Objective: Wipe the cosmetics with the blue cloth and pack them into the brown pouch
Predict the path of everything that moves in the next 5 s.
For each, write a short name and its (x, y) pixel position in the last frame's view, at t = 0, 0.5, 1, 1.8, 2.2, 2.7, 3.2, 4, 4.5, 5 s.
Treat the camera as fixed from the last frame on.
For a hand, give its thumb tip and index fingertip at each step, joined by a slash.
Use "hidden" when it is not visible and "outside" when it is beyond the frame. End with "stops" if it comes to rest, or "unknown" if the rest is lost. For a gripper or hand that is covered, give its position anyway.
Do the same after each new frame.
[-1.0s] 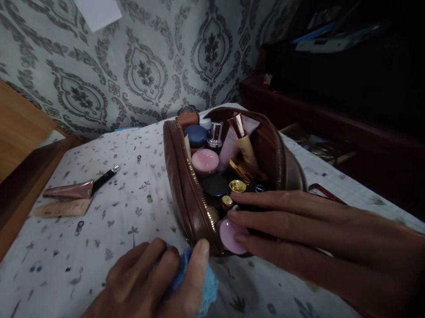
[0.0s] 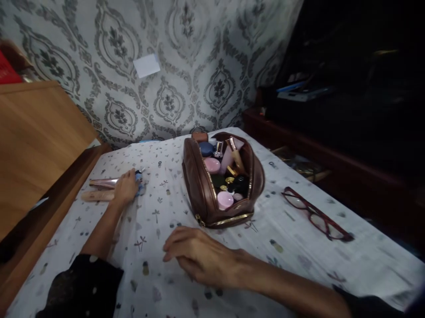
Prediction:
blue cloth: (138, 181) (143, 184) (168, 219) (164, 225) (144, 220) (144, 221) (167, 220) (148, 221) (151, 233) (149, 229)
black tube with silver cap: (140, 179) (145, 182) (171, 208) (175, 221) (163, 216) (164, 218) (174, 226) (164, 224) stops
left hand: (137, 179)/(134, 170) (142, 186)/(143, 182) (157, 214)/(172, 207) (169, 220)/(170, 218) (146, 203)/(147, 197) (145, 201)/(146, 200) (166, 219)/(169, 208) (147, 201)/(148, 203) (159, 208)/(153, 221) (149, 203)/(143, 219)
right hand: (178, 255)/(161, 263) (178, 241)/(163, 242) (173, 244)/(163, 242) (175, 223)/(173, 223) (177, 222)/(174, 221) (174, 223)/(178, 222) (171, 231)/(175, 229) (173, 230)/(171, 227) (172, 232)/(173, 232) (174, 234)/(170, 233)

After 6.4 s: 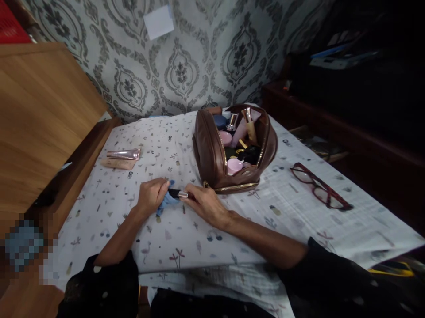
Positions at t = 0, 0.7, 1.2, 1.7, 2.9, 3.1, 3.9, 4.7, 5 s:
blue cloth: (167, 201) (165, 199) (165, 199) (166, 202) (181, 206) (190, 185) (197, 132) (200, 134) (207, 135)
black tube with silver cap: (175, 193) (175, 193) (175, 194) (176, 195) (189, 189) (229, 178) (291, 185) (304, 178) (325, 159)
brown leather zip pouch: (234, 148) (234, 148) (234, 148) (234, 148) (234, 148) (234, 148) (228, 152) (226, 155) (234, 151)
left hand: (167, 182)/(163, 194) (166, 182)/(162, 193) (167, 182)/(162, 194) (167, 183)/(164, 194) (180, 176)/(172, 195) (195, 151)/(184, 168) (217, 120)/(212, 119) (219, 119)/(214, 121) (227, 111)/(219, 119)
right hand: (181, 198)/(185, 200) (181, 195)/(183, 196) (180, 200)/(182, 196) (179, 199)/(185, 199) (187, 201)/(191, 195) (229, 185)/(222, 185) (301, 183)/(276, 174) (305, 176)/(295, 163) (339, 156)/(314, 150)

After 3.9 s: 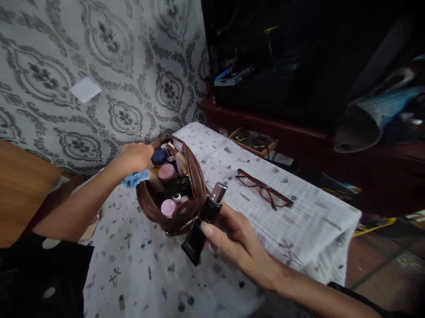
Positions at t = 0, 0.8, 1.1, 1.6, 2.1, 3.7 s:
blue cloth: (135, 178) (140, 180) (137, 184) (136, 224) (139, 222) (141, 223)
black tube with silver cap: (203, 224) (209, 212) (213, 190) (162, 162) (153, 180) (150, 176)
left hand: (150, 161)/(148, 160) (152, 160)/(150, 162) (145, 157)/(148, 162) (139, 210)/(145, 188) (137, 210)/(144, 189) (140, 214)/(142, 191)
right hand: (202, 225)/(192, 214) (205, 214)/(202, 197) (215, 188)/(207, 182) (158, 169)/(156, 159) (155, 187)/(152, 187) unknown

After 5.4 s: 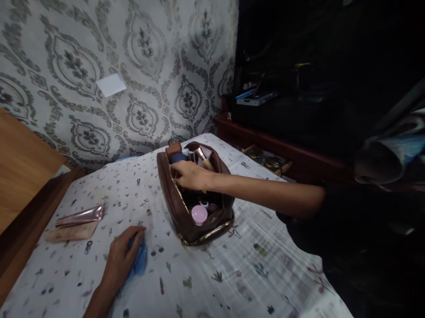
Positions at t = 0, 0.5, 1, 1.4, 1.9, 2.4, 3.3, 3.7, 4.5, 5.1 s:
blue cloth: (139, 260) (138, 258) (138, 257) (138, 257) (130, 252) (80, 238) (102, 263) (81, 292) (112, 269) (137, 260)
metallic rose-gold tube: (81, 216) (81, 216) (81, 216) (81, 216) (81, 216) (86, 214) (119, 216) (113, 223) (136, 250) (136, 240)
peach-beige tube: (72, 232) (72, 232) (72, 232) (72, 232) (72, 232) (83, 227) (95, 254) (102, 271) (77, 271) (77, 271)
left hand: (143, 231)/(146, 231) (143, 230)/(144, 231) (143, 231)/(143, 232) (142, 229)/(141, 232) (130, 223)/(132, 223) (74, 220)/(75, 211) (103, 223)/(103, 236) (89, 246)/(93, 250) (104, 241)/(112, 234) (141, 253)/(148, 252)

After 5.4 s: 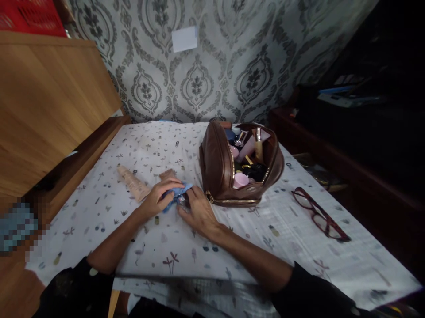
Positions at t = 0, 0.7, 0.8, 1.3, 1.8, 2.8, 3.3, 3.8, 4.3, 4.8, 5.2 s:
blue cloth: (177, 194) (162, 191) (160, 191) (183, 187) (165, 187) (178, 186) (169, 185) (166, 183) (167, 186) (160, 189) (166, 194)
left hand: (176, 191)/(186, 188) (161, 180)/(168, 177) (158, 179)/(165, 178) (177, 193)/(186, 189) (161, 181)/(167, 179) (173, 188)/(182, 184) (167, 180)/(173, 177) (164, 175)/(168, 172) (163, 178)/(172, 174) (156, 178)/(165, 173) (164, 183)/(171, 180)

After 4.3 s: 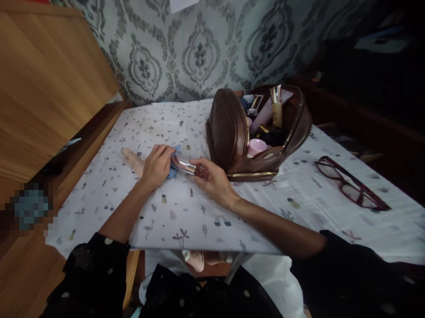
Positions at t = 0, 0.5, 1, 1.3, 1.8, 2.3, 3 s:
blue cloth: (173, 163) (166, 166) (173, 171) (162, 170) (178, 166) (162, 180) (165, 181)
metallic rose-gold tube: (185, 165) (179, 162) (182, 165) (178, 166) (183, 168) (176, 170) (179, 172)
left hand: (169, 155)/(178, 151) (161, 154)/(170, 149) (170, 159)/(177, 157) (155, 157)/(162, 157) (176, 161)/(183, 161) (163, 153)/(161, 165) (169, 157)/(167, 168)

